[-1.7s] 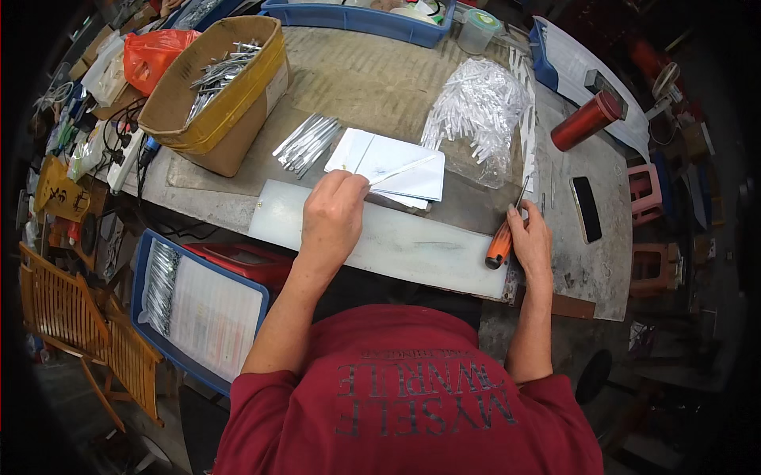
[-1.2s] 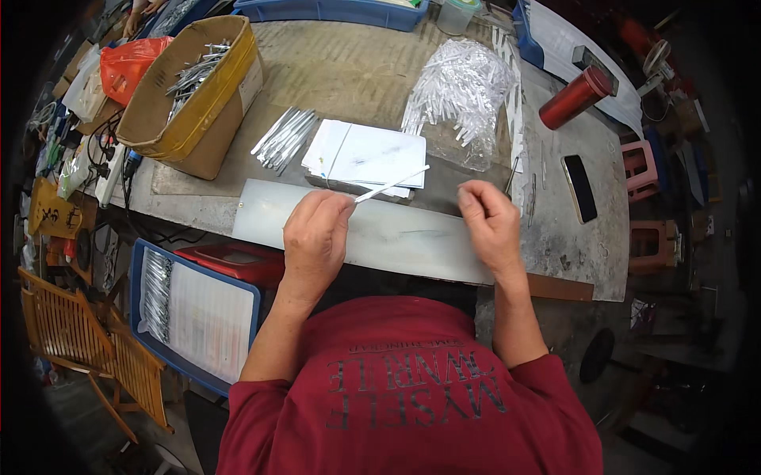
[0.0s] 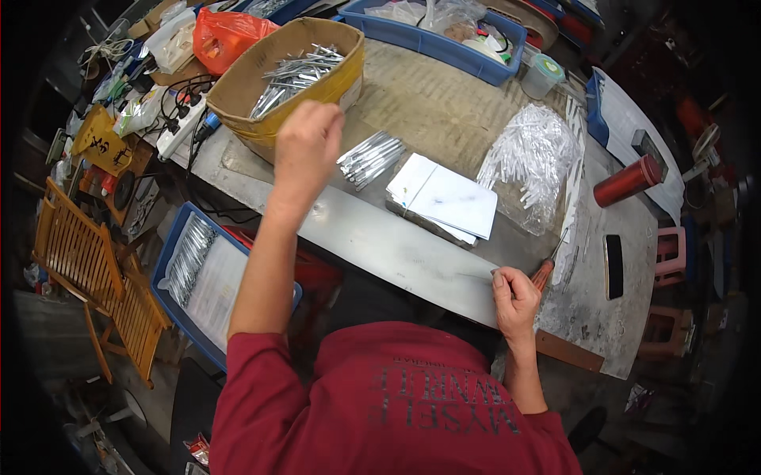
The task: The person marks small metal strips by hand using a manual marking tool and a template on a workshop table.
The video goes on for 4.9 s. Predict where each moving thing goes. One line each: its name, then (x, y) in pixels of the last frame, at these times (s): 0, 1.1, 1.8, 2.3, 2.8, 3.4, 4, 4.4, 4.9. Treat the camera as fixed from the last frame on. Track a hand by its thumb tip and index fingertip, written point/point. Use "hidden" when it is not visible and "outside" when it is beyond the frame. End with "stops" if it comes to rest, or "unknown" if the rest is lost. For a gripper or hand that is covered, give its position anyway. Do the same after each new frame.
thin metal strip: hidden hidden (398, 153) (459, 239) (462, 262) (463, 263) (463, 244) (465, 226) (470, 229)
narrow white strip: hidden hidden hidden hidden hidden hidden (527, 196) (514, 225) (481, 247)
left hand: (336, 118)/(336, 113) (297, 100)/(298, 99) (362, 114)/(362, 111) (437, 222)/(440, 219) (444, 272)/(443, 275) (445, 278)/(445, 280) (446, 267)/(450, 263) (451, 255)/(457, 245) (458, 259)/(464, 249)
right hand: (498, 274)/(497, 273) (496, 280)/(495, 279) (487, 266)/(487, 262) (485, 262)/(487, 261) (502, 240)/(503, 232) (529, 188)/(530, 188) (540, 203)/(541, 200) (542, 228)/(537, 227) (496, 247)/(492, 249)

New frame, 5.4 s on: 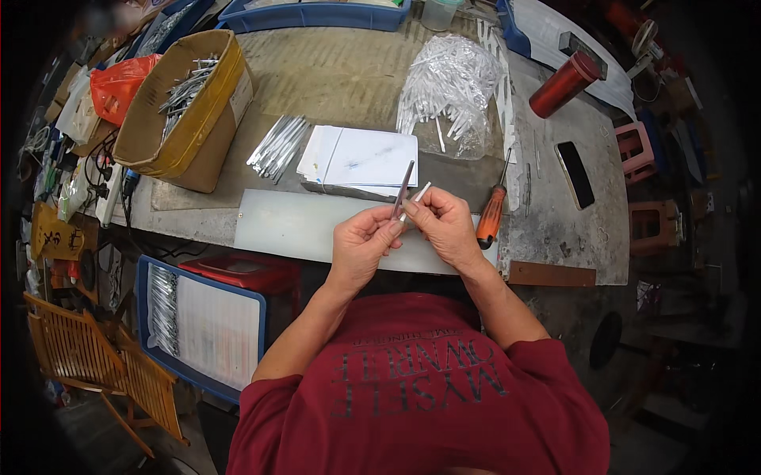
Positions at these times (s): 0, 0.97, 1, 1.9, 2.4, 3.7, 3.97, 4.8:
orange-handled screwdriver: (497, 196) (497, 196) (497, 196) (497, 196) (497, 196) (408, 94) (408, 92) (386, 108)
thin metal strip: (403, 191) (406, 201) (406, 201) (412, 213) (390, 196) (370, 162) (373, 159) (364, 163)
narrow white strip: (415, 202) (409, 202) (409, 202) (414, 213) (391, 196) (370, 162) (373, 159) (364, 163)
left hand: (399, 223)/(401, 208) (402, 231)/(407, 213) (401, 232)/(407, 214) (402, 241)/(411, 230) (360, 219)/(360, 210) (344, 172)/(343, 171) stops
right hand: (410, 205)/(412, 215) (408, 210)/(411, 218) (408, 210)/(411, 219) (411, 215)/(407, 211) (452, 195)/(461, 185) (373, 99)/(390, 102) (377, 89)/(396, 92) (351, 116)/(369, 117)

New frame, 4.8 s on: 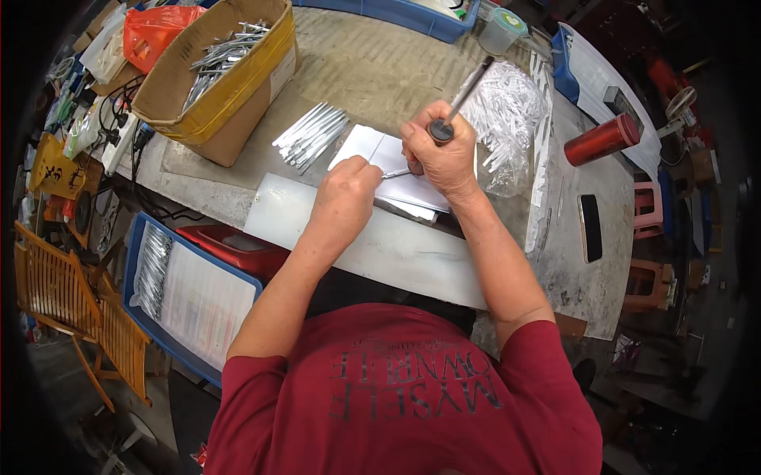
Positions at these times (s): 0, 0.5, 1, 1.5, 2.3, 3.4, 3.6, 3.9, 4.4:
orange-handled screwdriver: (442, 129) (416, 132) (419, 137) (489, 146) (499, 160) (516, 276) (520, 271) (519, 273) (526, 271)
thin metal strip: (396, 173) (389, 175) (388, 178) (402, 174) (321, 162) hidden hidden hidden hidden
narrow white strip: (396, 173) (398, 173) (400, 173) (402, 174) (321, 162) hidden hidden hidden hidden
left hand: (373, 180)/(374, 177) (373, 178)/(379, 173) (375, 178)/(378, 174) (364, 179)/(363, 176) (316, 167)/(314, 163) (220, 73)/(220, 67) (218, 80)/(219, 71) (227, 92)/(225, 97) (209, 47)/(210, 45)
right hand: (399, 125)/(417, 131) (371, 132)/(388, 133) (386, 135)/(401, 137) (454, 125)/(468, 131) (481, 149)/(488, 147) (521, 244)/(536, 230) (524, 247)/(537, 235) (528, 245)/(538, 235) (540, 244)/(548, 232)

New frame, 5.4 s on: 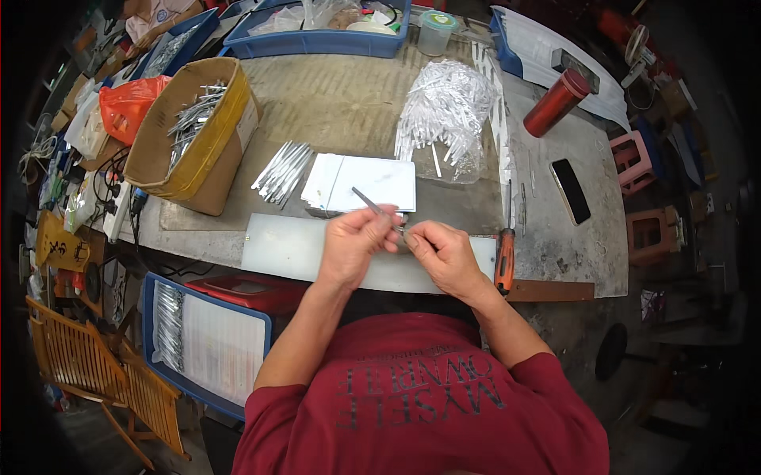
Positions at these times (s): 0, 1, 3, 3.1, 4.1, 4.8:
orange-handled screwdriver: (508, 239) (508, 239) (508, 239) (508, 239) (524, 234) (389, 130)
thin metal strip: (377, 210) (364, 203) (413, 213) (413, 213) (377, 185) (373, 189)
narrow white strip: (436, 160) (434, 167) (411, 216) (411, 216) (376, 185) (373, 189)
left hand: (382, 215)/(391, 207) (379, 224)/(382, 206) (396, 248)/(396, 235) (396, 246)/(395, 234) (350, 200)/(348, 195) (350, 203)/(349, 201)
right hand: (411, 238)/(412, 237) (443, 176)/(448, 179) (407, 215)/(414, 220) (407, 214)/(414, 219) (521, 220)/(526, 201) (388, 114)/(391, 124)

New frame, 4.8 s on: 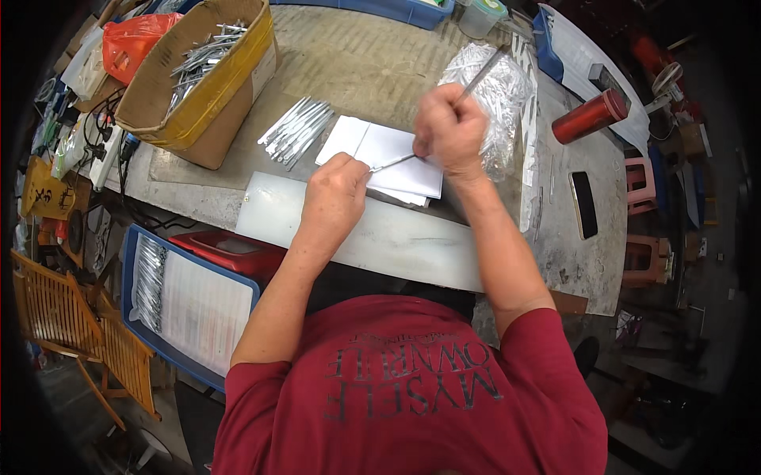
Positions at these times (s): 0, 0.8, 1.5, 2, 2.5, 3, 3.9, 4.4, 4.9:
orange-handled screwdriver: (452, 109) (412, 122) (372, 138) (374, 138) (449, 123) (429, 123) (499, 147) (513, 228) (510, 229)
thin metal strip: (392, 164) (383, 164) (376, 170) (374, 169) (385, 169) (381, 171) (333, 166) hidden hidden
narrow white strip: (392, 164) (383, 164) (376, 170) (380, 169) (385, 169) (381, 171) (333, 166) hidden hidden
left hand: (365, 175)/(363, 172) (364, 175)/(363, 171) (361, 175)/(364, 169) (365, 174)/(369, 171) (349, 181)/(348, 178) (347, 181)/(347, 180) (313, 172)/(313, 168) (268, 140)/(269, 138) (215, 81)/(215, 76)
right hand: (434, 88)/(433, 100) (402, 101)/(410, 115) (377, 116)/(385, 124) (358, 134)/(366, 140) (440, 100)/(441, 111) (408, 112)/(413, 121) (511, 138)/(497, 123) (519, 208)/(521, 193) (516, 211)/(532, 198)

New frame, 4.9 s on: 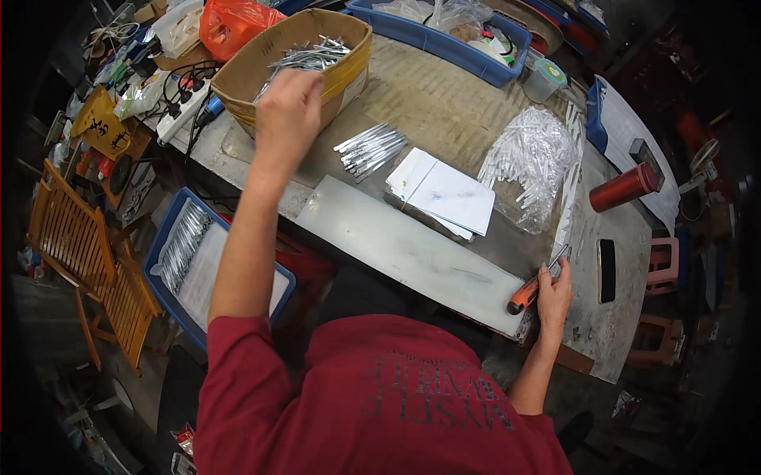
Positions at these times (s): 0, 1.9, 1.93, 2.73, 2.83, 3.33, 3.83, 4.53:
orange-handled screwdriver: (537, 281) (555, 273) stops
thin metal strip: hidden (463, 245) (462, 246) (431, 225) (428, 223) (435, 209) (465, 213) (453, 216)
narrow white strip: hidden hidden hidden hidden hidden (512, 205) (472, 239) (481, 239)
left hand: (320, 83)/(320, 79) (443, 254)/(449, 252) (443, 254)/(451, 252) (438, 233)/(443, 233) (435, 233)/(440, 236) (436, 229)/(445, 231) (464, 246)/(472, 229) (457, 252)/(462, 225)
right hand: (546, 266)/(562, 258) (485, 246)/(489, 235) (485, 247)/(489, 239) (522, 203)/(521, 202) (525, 201)/(522, 200) (510, 210)/(513, 203) (482, 260)/(480, 251) (487, 255)/(492, 245)

